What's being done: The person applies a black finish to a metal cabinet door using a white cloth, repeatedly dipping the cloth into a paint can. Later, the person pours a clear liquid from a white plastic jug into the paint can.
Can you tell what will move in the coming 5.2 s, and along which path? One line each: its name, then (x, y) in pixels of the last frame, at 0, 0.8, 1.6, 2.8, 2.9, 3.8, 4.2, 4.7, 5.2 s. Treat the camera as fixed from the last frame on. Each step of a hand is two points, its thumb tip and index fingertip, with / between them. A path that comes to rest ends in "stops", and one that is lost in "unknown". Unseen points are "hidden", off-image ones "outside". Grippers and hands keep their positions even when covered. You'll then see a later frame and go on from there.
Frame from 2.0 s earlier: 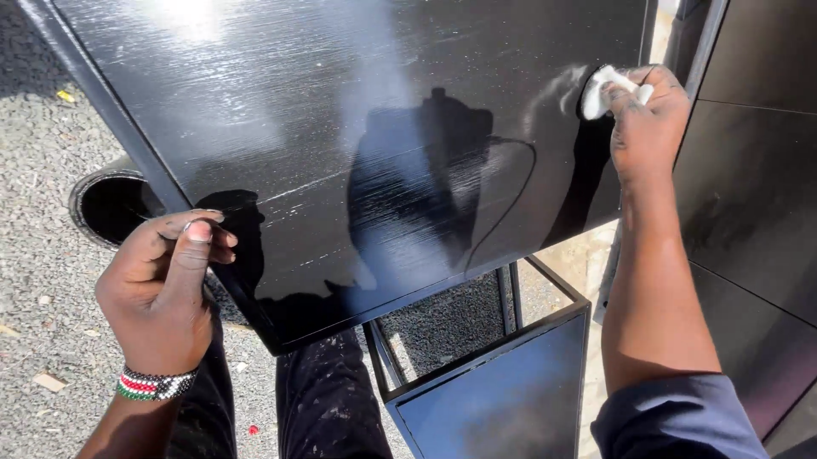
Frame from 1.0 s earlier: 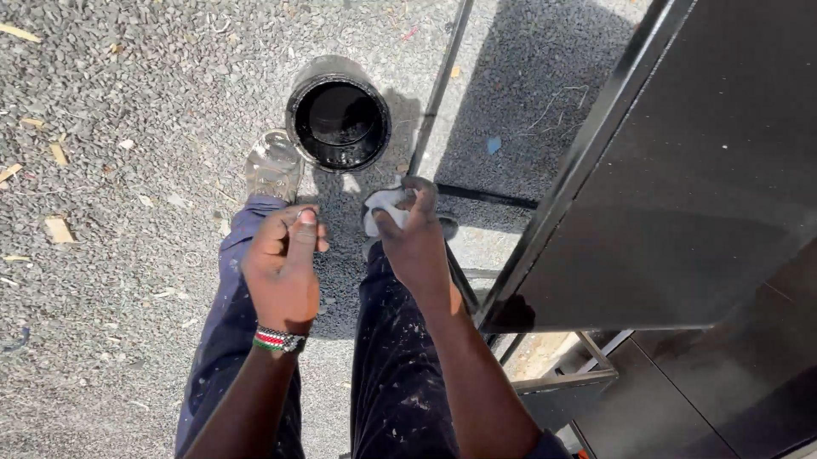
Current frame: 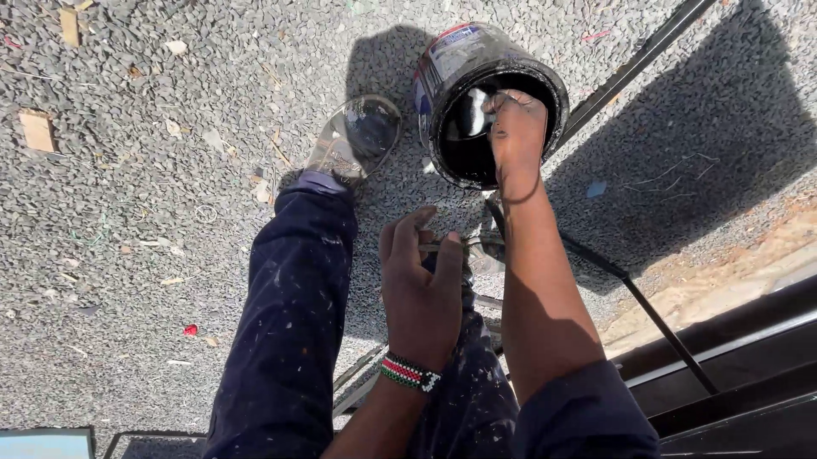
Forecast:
white cloth pad: (475, 112) (472, 154) (524, 183) (815, 351) outside (679, 307) outside outside (816, 330)
left hand: (453, 234)/(438, 213) (438, 215)/(434, 202) (410, 193)/(421, 193) outside outside outside outside outside outside
right hand: (501, 114)/(492, 116) (480, 140)/(486, 140) (524, 172)/(528, 176) (816, 364)/(809, 354) outside (691, 329)/(688, 306) outside outside outside/(803, 317)

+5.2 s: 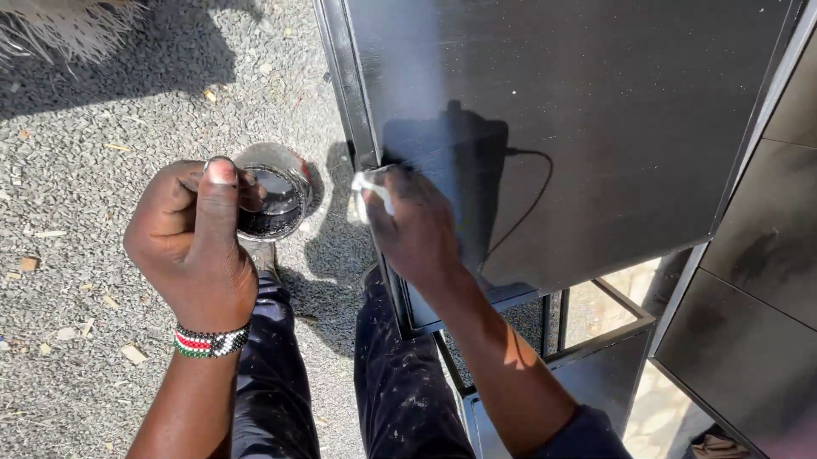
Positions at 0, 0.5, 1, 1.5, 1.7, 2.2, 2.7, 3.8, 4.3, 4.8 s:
white cloth pad: (371, 191) (592, 117) (783, 66) (487, 132) (337, 186) (394, 22) (356, 321) (309, 176) (290, 202) (312, 269)
left hand: (219, 164)/(237, 189) (453, 186)/(458, 197) (462, 178)/(464, 185) (285, 213)/(307, 215) (227, 249)/(257, 244) (264, 280)/(298, 262) (231, 276)/(258, 267) (227, 259)/(244, 250) (201, 259)/(213, 254) (201, 256)/(219, 259)
right hand: (385, 189)/(386, 182) (605, 124)/(607, 128) (786, 63)/(806, 66) (493, 127)/(495, 135) (335, 173)/(359, 180) (393, 22)/(406, 17) (346, 304)/(357, 294) (301, 165)/(309, 167) (287, 191)/(292, 192) (325, 238)/(316, 232)

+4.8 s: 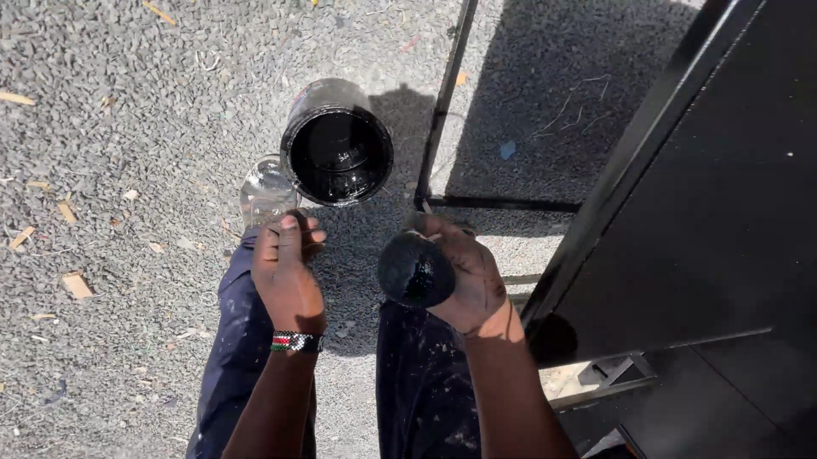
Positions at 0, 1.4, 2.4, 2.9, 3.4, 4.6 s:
white cloth pad: (415, 269) (685, 173) outside (816, 147) (375, 233) (393, 264)
can of black paint: (336, 144) (336, 144) (336, 144) (336, 144) (336, 144) (356, 155)
left hand: (287, 216)/(304, 225) (473, 182)/(482, 184) (805, 270)/(778, 267) (595, 188)/(583, 191) (204, 128)/(251, 143) (346, 219)/(340, 217)
right hand: (444, 238)/(429, 227) (697, 171)/(695, 169) outside outside (394, 223)/(397, 214) (401, 263)/(391, 276)

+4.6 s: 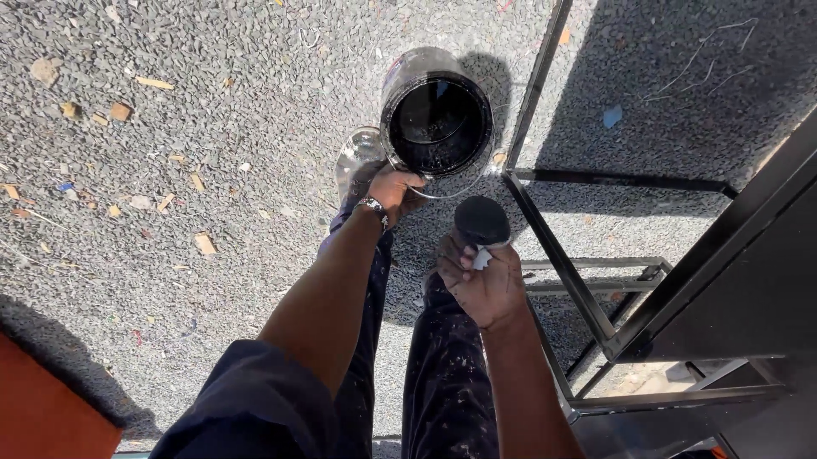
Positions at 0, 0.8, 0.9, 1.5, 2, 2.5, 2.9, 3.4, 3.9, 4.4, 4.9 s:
white cloth pad: (481, 227) (476, 211) (495, 278) hidden hidden hidden hidden hidden hidden hidden hidden
can of black paint: (437, 117) (439, 112) (441, 139) hidden hidden hidden hidden hidden hidden hidden hidden
left hand: (425, 184)/(419, 182) (415, 196)/(410, 175) (401, 212)/(392, 179) unknown
right hand: (490, 227)/(479, 240) (483, 208)/(484, 193) (495, 271)/(496, 242) unknown

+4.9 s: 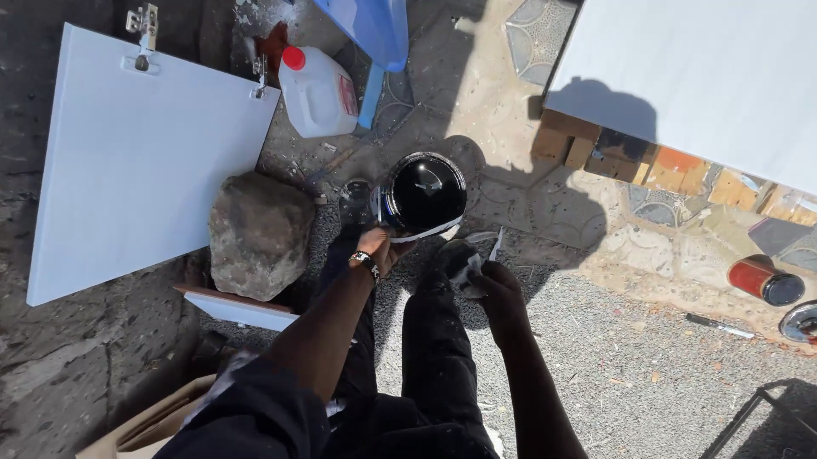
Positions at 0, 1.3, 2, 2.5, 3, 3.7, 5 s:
white cloth pad: (465, 273) (369, 181) (411, 244) (419, 251) (420, 254) (430, 250) (453, 167)
can of black paint: (423, 194) (434, 146) stops
white plastic jug: (318, 94) (368, 162) (425, 230) (429, 232) (439, 235) (437, 242) (463, 234)
red jug cap: (294, 59) (333, 146) hidden hidden hidden hidden hidden
left hand: (400, 229)/(406, 223) (330, 191)/(342, 175) (389, 212)/(383, 222) (393, 221)/(390, 233) (400, 236)/(400, 235) (406, 241)/(406, 243) (392, 186)/(396, 186)
right hand: (471, 276)/(473, 270) (352, 185)/(352, 197) (412, 252)/(416, 253) (420, 261)/(425, 255) (416, 261)/(424, 259) (426, 254)/(429, 249) (447, 181)/(456, 185)

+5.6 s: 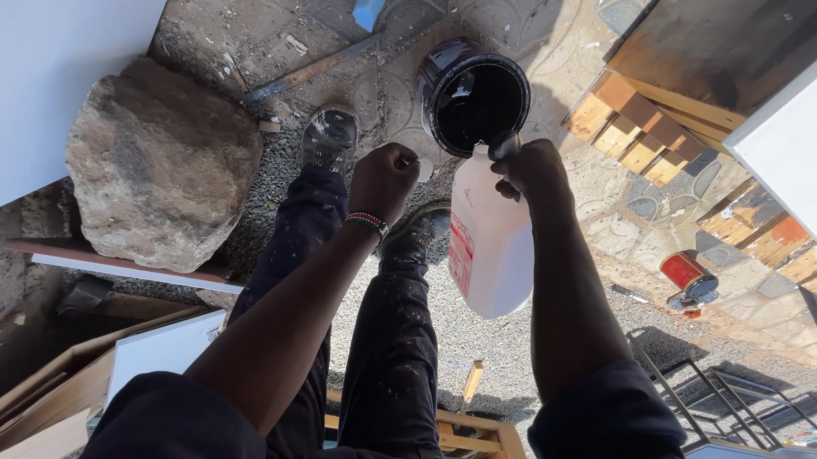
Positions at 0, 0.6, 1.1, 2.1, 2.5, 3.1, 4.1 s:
left hand: (417, 164)/(417, 162) (418, 163)/(417, 161) (422, 162)/(420, 160) (441, 171)/(436, 170) (435, 168)/(433, 165) (431, 163)/(432, 159) (440, 165)/(443, 163)

